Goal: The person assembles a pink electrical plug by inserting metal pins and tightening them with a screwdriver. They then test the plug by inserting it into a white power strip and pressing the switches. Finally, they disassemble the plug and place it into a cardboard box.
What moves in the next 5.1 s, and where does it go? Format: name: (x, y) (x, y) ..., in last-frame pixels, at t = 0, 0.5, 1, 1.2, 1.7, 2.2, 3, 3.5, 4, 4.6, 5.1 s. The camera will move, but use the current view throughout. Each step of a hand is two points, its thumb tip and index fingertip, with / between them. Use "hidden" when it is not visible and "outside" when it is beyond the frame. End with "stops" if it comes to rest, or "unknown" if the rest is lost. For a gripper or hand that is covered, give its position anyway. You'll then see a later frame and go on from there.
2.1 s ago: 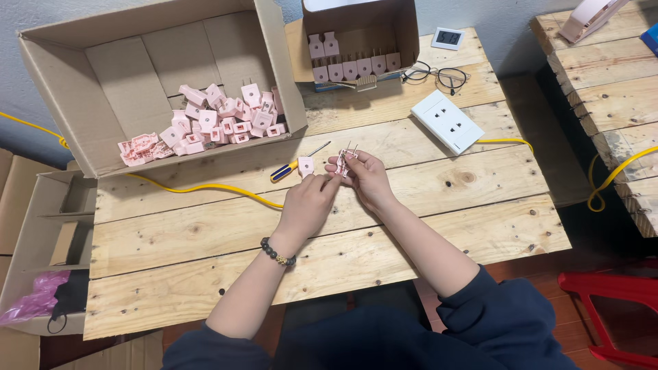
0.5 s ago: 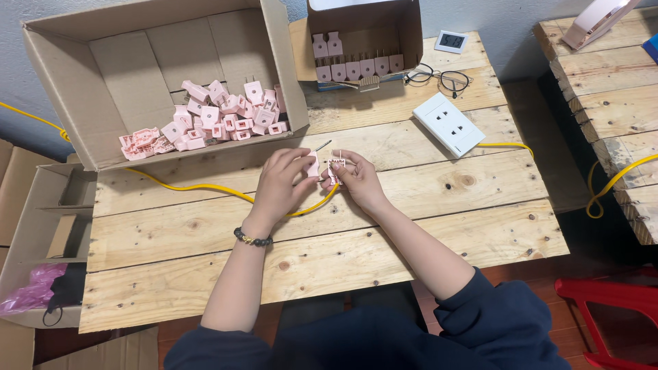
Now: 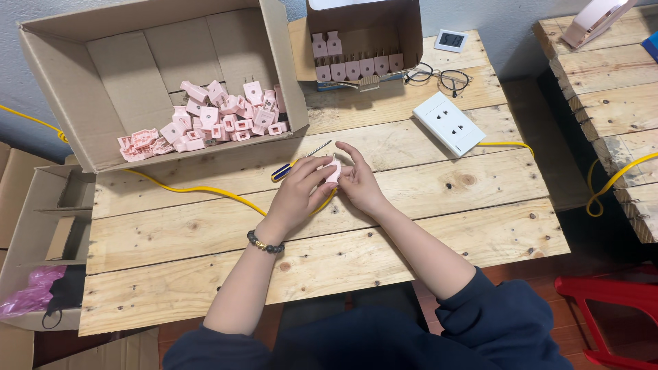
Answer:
pink plug with yellow cord: (334, 172) (334, 172) (333, 172) (339, 172) (330, 175) (325, 176) (357, 142) (357, 143) (355, 144) stops
pink plug cover: (332, 170) (332, 170) (331, 171) (339, 171) (330, 174) (325, 173) (358, 141) (357, 141) hidden hidden hidden
yellow and blue screwdriver: (293, 163) (293, 163) (293, 163) (293, 163) (293, 163) (302, 164) (300, 171) (286, 174) (293, 177) (285, 177) (287, 174)
left hand: (335, 183)/(337, 168) (335, 184)/(336, 167) (333, 187)/(335, 168) (335, 189)/(341, 163) (330, 171)/(331, 158) (294, 167)/(287, 153) (318, 170)/(316, 158) (318, 173)/(317, 167) (316, 171)/(311, 169) (309, 168)/(303, 151) (316, 170)/(312, 157)
right hand: (332, 172)/(333, 136) (326, 182)/(334, 132) (331, 182)/(332, 138) (326, 176)/(337, 134) (319, 189)/(318, 175) (316, 180)/(316, 174) (344, 144)/(351, 133) (346, 146)/(353, 139) (345, 149)/(355, 143) stops

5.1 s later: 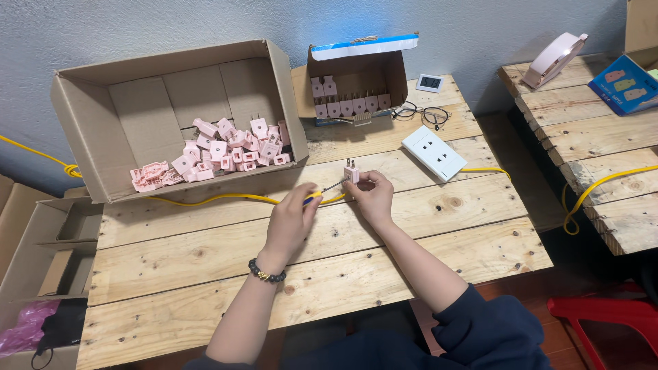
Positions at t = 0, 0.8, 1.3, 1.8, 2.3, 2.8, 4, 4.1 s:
yellow and blue screwdriver: (316, 194) (314, 196) (316, 195) (314, 195) (312, 195) (311, 192) (294, 181) (294, 181)
left hand: (320, 198)/(316, 186) (310, 197)/(307, 180) (320, 201)/(319, 187) (310, 194)/(304, 181) (308, 188)/(313, 198) (315, 193)/(310, 182) (348, 208)/(334, 176) (344, 208)/(334, 175)
right hand: (341, 180)/(351, 172) (339, 182)/(348, 175) (340, 183)/(349, 176) (339, 183)/(348, 176) (342, 180)/(350, 173) (342, 182)/(349, 172) (357, 171)/(350, 156) (355, 174)/(345, 168)

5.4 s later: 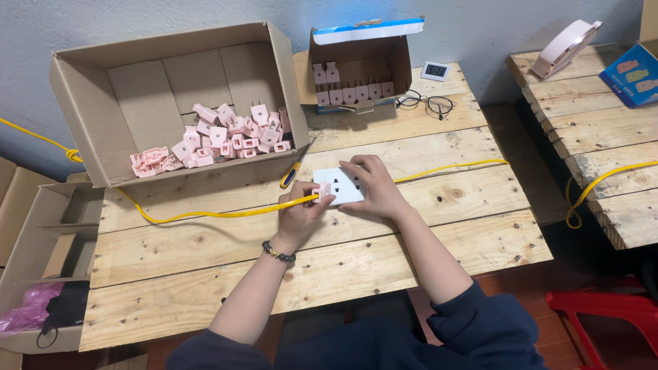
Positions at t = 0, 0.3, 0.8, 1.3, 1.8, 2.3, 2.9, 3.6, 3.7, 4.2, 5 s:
pink plug with yellow cord: (323, 192) (325, 192) (330, 184) stops
left hand: (337, 194)/(320, 186) (341, 189)/(323, 192) (345, 194)/(330, 178) (332, 202)/(327, 158) (334, 202)/(323, 155) (333, 199)/(329, 160) (333, 196)/(325, 155) (333, 195)/(318, 146) (334, 196)/(326, 157) stops
right hand: (338, 210)/(337, 162) (335, 215)/(328, 172) (333, 206)/(335, 158) (333, 204)/(336, 151) (336, 201)/(354, 137) (341, 200)/(347, 148) (341, 198)/(343, 153) (339, 196)/(359, 134) (339, 198)/(349, 145) (340, 199)/(343, 152) (339, 199)/(348, 144)

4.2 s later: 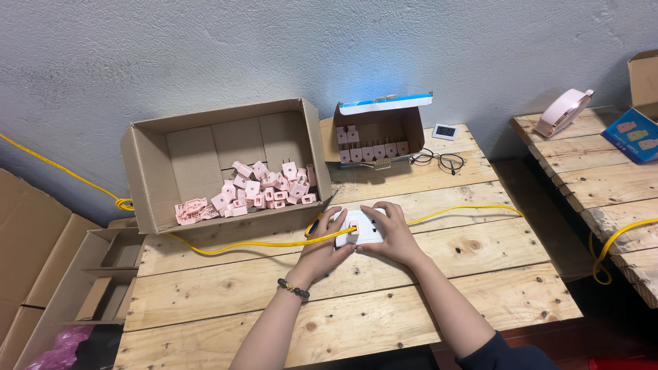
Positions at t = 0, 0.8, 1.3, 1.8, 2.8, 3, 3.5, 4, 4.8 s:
right hand: (359, 251)/(361, 206) (358, 251)/(366, 199) (358, 251)/(363, 208) (358, 251)/(362, 207) (355, 250)/(371, 193) (355, 250)/(359, 208) (355, 250)/(365, 199) (356, 249)/(368, 197) (358, 249)/(362, 206)

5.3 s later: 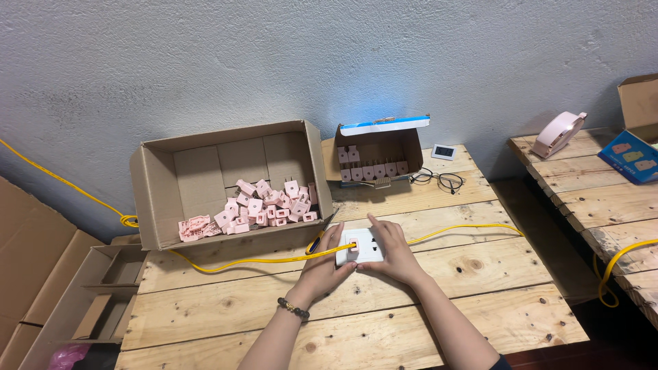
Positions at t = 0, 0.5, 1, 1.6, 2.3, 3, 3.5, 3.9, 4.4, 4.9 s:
right hand: (358, 269)/(369, 215) (358, 267)/(362, 226) (358, 268)/(362, 226) (358, 268)/(370, 215) (358, 267)/(363, 225) (358, 267)/(363, 225) (358, 268)/(372, 213) (358, 269)/(371, 213) (358, 268)/(370, 213) (358, 268)/(362, 226)

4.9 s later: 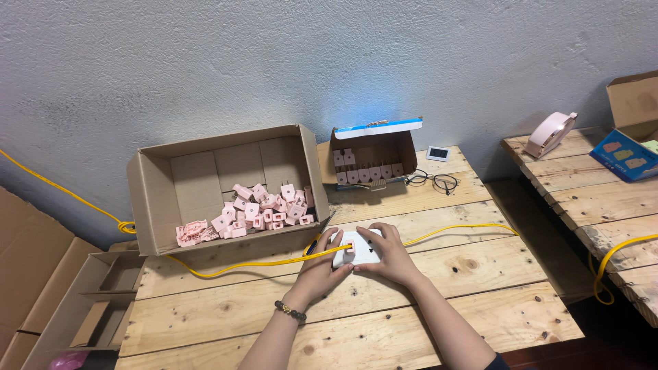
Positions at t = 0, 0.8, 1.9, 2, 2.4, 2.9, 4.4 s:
right hand: (355, 270)/(358, 228) (355, 271)/(362, 221) (354, 271)/(364, 218) (355, 269)/(369, 213) (354, 270)/(364, 217) (356, 269)/(367, 214) (355, 269)/(360, 227)

